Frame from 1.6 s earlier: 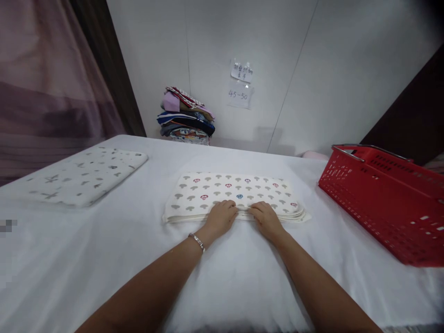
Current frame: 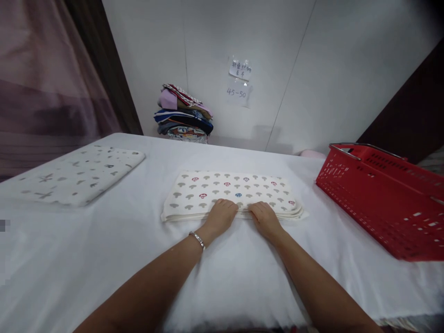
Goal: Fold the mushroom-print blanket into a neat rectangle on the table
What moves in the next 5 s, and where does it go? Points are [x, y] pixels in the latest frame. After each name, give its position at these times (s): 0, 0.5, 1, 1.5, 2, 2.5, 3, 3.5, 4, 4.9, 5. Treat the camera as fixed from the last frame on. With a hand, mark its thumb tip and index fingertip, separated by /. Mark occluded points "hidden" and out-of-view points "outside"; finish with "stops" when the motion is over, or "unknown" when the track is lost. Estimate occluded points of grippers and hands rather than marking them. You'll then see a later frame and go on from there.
right hand: [252, 212]/[248, 212] [251, 211]/[245, 209] [251, 211]/[245, 209] [250, 215]/[245, 212] [253, 213]/[246, 211] [250, 214]/[245, 210] [304, 207]/[301, 208] [296, 202]/[300, 213] [296, 204]/[302, 210] [282, 206]/[282, 198] [274, 211]/[272, 200]

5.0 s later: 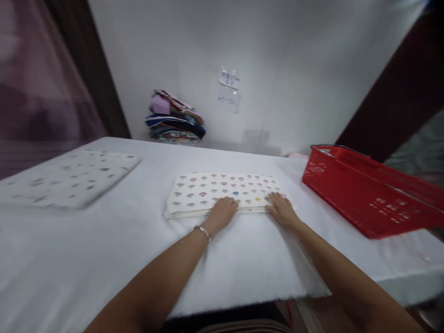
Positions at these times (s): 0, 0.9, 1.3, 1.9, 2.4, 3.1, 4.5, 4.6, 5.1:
mushroom-print blanket: [229, 192] [235, 194] stops
left hand: [234, 209]/[235, 211] [227, 211]/[229, 209] [192, 212]/[196, 207] [174, 215]/[184, 209] [180, 215]/[183, 208] [187, 209]/[188, 213] [187, 215]/[190, 218] stops
right hand: [267, 205]/[265, 196] [235, 216]/[233, 202] [235, 216]/[233, 203] [235, 215]/[232, 204] [230, 214]/[225, 204] [206, 207]/[204, 211] stops

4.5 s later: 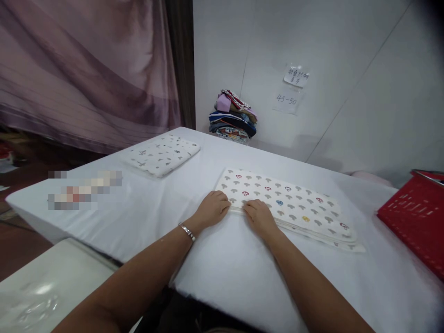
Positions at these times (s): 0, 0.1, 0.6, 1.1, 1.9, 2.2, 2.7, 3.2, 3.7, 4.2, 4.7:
left hand: [229, 207]/[230, 210] [230, 207]/[230, 209] [231, 206]/[230, 208] [229, 203]/[228, 207] [229, 207]/[229, 209] [229, 207]/[230, 209] [227, 204]/[229, 205] [225, 204]/[228, 203] [224, 204]/[226, 206] [218, 208]/[224, 203] [217, 204]/[223, 200]

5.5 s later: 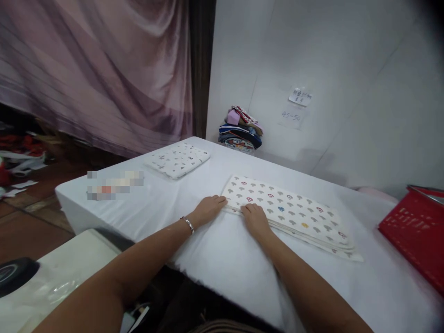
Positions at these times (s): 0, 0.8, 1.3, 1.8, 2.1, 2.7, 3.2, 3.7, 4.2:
mushroom-print blanket: [282, 207] [278, 207] [277, 204] [273, 203] [273, 201] [274, 201] [280, 201] stops
left hand: [222, 206]/[227, 203] [220, 206]/[225, 206] [220, 208]/[224, 208] [220, 208]/[224, 209] [218, 206]/[223, 206] [220, 206]/[223, 205] [229, 205]/[234, 201] [261, 212]/[265, 212] [273, 218]/[276, 219]
right hand: [246, 214]/[241, 209] [233, 185]/[234, 178] [225, 184]/[227, 177] [245, 193]/[245, 183] [255, 192]/[254, 183] [281, 196]/[282, 190] [321, 234]/[314, 227] [315, 239]/[307, 229] [304, 231]/[298, 228]

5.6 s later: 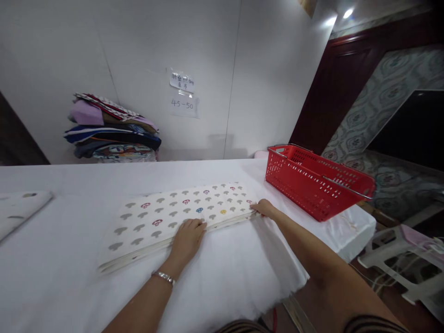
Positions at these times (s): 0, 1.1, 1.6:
left hand: [202, 229]/[207, 227] [151, 217]/[145, 207] [146, 211]/[136, 204]
right hand: [250, 205]/[257, 212] [218, 193]/[222, 185] [226, 193]/[228, 186]

